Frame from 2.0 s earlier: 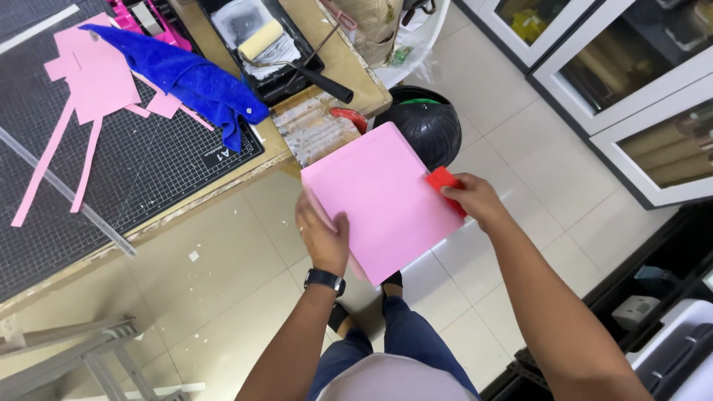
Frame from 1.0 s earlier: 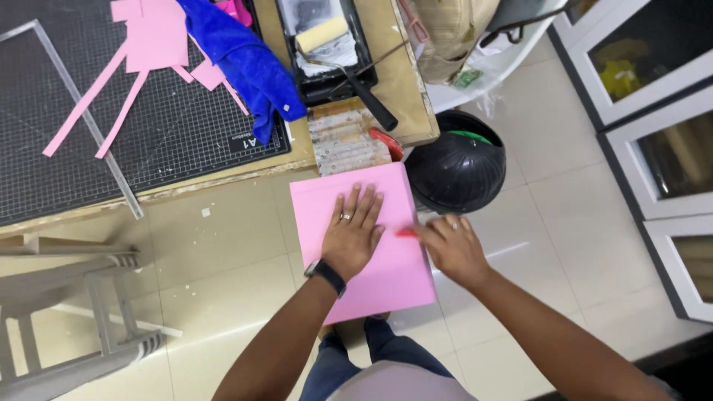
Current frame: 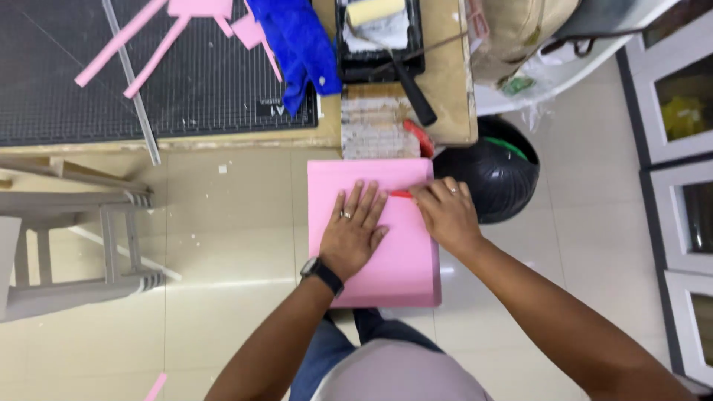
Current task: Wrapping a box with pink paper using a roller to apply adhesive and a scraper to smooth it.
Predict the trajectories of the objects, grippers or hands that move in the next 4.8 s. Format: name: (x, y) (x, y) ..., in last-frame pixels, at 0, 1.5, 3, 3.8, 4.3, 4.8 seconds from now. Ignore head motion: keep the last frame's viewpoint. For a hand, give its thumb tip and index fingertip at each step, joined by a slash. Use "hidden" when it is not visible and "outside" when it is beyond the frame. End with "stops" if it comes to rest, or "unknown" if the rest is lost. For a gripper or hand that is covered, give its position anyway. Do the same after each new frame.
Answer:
box covered in pink paper: (373, 233) (373, 233) (374, 234) (370, 238) (386, 252) (374, 243)
red plastic scraper: (403, 194) (374, 211) (366, 115) (371, 119) stops
left hand: (387, 229)/(386, 194) (347, 237)/(312, 201) (317, 232)/(302, 219) (317, 228)/(302, 216) (383, 270)/(348, 228) (342, 250)/(306, 220)
right hand: (419, 204)/(415, 196) (387, 219)/(388, 215) (367, 131)/(370, 108) (451, 200)/(445, 210) (468, 230)/(447, 230) (438, 238)/(430, 225)

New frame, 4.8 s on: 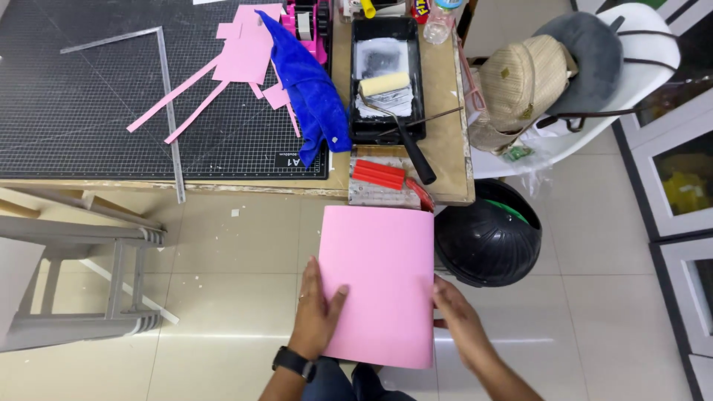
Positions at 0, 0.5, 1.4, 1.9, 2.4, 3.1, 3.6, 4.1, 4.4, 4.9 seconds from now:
box covered in pink paper: (377, 285) (394, 281) hidden hidden (359, 267) (366, 271) stops
thin dark paintbrush: (421, 121) (419, 112) (398, 66) (378, 45) (403, 35) (481, 245) (453, 243) (451, 273) (453, 325) (452, 373)
left hand: (345, 288)/(313, 257) (424, 323)/(440, 304) unknown
right hand: (438, 283)/(431, 271) (436, 99)/(445, 116) (399, 65)/(399, 69) (382, 47)/(384, 47) (412, 32)/(404, 40) (482, 241)/(468, 240) (450, 241)/(447, 237) (447, 270)/(444, 268) (451, 323)/(444, 314) (439, 353)/(434, 345)

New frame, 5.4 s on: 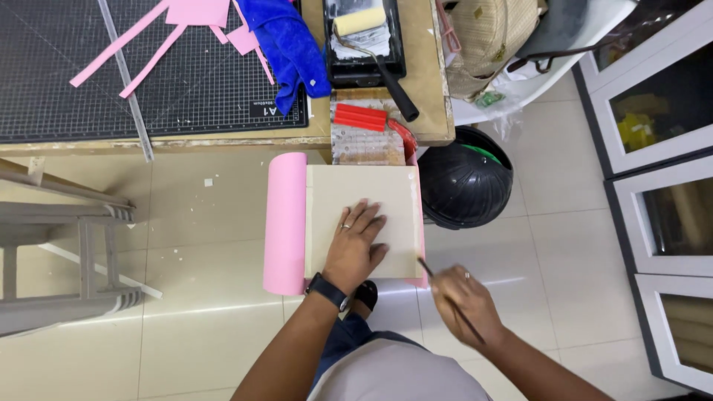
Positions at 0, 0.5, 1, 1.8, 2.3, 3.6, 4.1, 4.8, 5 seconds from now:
thin dark paintbrush: (451, 301) (463, 306) (456, 259) (460, 294) (447, 214) (450, 165) (442, 178) (443, 265) (462, 281)
right hand: (437, 289)/(431, 289) (445, 296)/(441, 304) (437, 255)/(435, 265) (438, 286)/(434, 291) (435, 210)/(435, 221) (433, 161)/(427, 165) (429, 172)/(424, 176) (430, 254)/(427, 259) (441, 271)/(437, 279)

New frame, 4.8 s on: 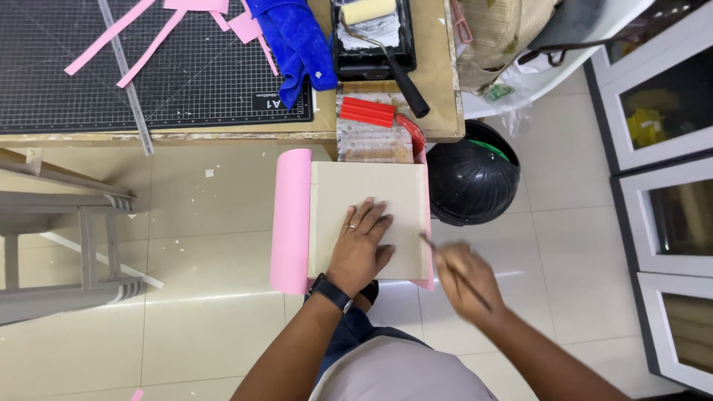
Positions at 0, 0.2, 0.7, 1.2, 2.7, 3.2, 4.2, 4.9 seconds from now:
red plastic scraper: (368, 113) (368, 113) (368, 113) (368, 113) (368, 113) (368, 113) (361, 114) (458, 191)
thin dark paintbrush: (456, 272) (474, 288) (466, 234) (463, 230) (517, 102) (470, 40) (422, 61) (422, 61)
left hand: (391, 248)/(391, 219) (393, 247)/(392, 219) (391, 250)/(392, 218) (393, 256)/(396, 224) (405, 277)/(406, 215) (397, 276)/(406, 213) (398, 273)/(407, 214) (397, 188)/(384, 153)
right hand: (442, 260)/(439, 264) (453, 277)/(448, 285) (443, 232)/(447, 246) (446, 212)/(444, 214) (497, 89)/(503, 91) (466, 35)/(471, 39) (363, 130)/(366, 86) (456, 193)/(463, 186)

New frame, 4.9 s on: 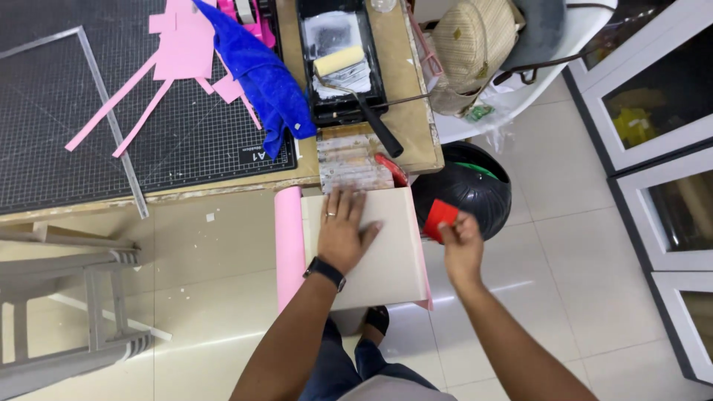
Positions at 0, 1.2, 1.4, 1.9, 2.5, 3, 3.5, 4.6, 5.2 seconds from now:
box covered in pink paper: (356, 250) (357, 261) (356, 264) (348, 263) stops
red plastic scraper: (441, 221) (456, 353) (494, 302) (456, 258) (405, 208) (401, 196) (405, 206) (407, 266) (406, 268)
left hand: (381, 225)/(364, 193) (388, 238)/(382, 204) (397, 300)/(450, 251) (397, 296)/(414, 258) (401, 291)/(412, 261) (414, 281)/(412, 264) (415, 278)/(413, 263) (380, 250)/(381, 242) (380, 250)/(381, 243)
right hand: (440, 223)/(446, 215) (457, 362)/(448, 356) (500, 307)/(505, 294) (459, 256)/(460, 232) (413, 214)/(402, 201) (408, 204)/(400, 183) (411, 217)/(408, 190) (420, 279)/(410, 256) (417, 280)/(406, 259)

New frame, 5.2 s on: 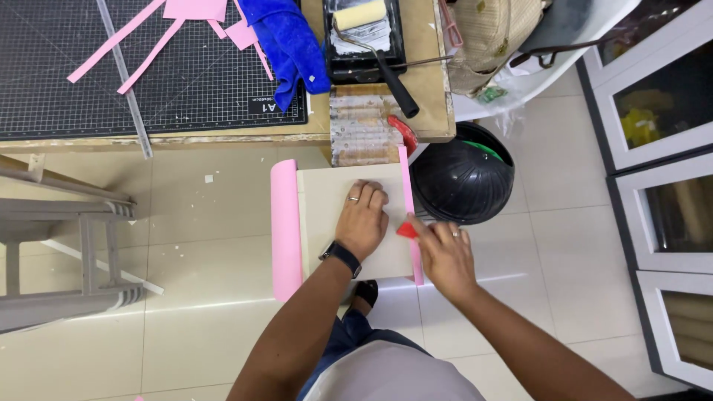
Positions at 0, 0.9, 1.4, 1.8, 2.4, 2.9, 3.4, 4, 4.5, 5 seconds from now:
red plastic scraper: (408, 229) (418, 222) (419, 247) (416, 257) (420, 269) (416, 209) (405, 163) (405, 158) (407, 199) (415, 272)
right hand: (418, 241)/(409, 220) (428, 234)/(418, 210) (429, 260)/(421, 237) (428, 270)/(417, 247) (434, 274)/(419, 261) (429, 215)/(416, 203) (417, 169)/(404, 157) (415, 160)/(403, 151) (420, 206)/(406, 191) (431, 275)/(412, 264)

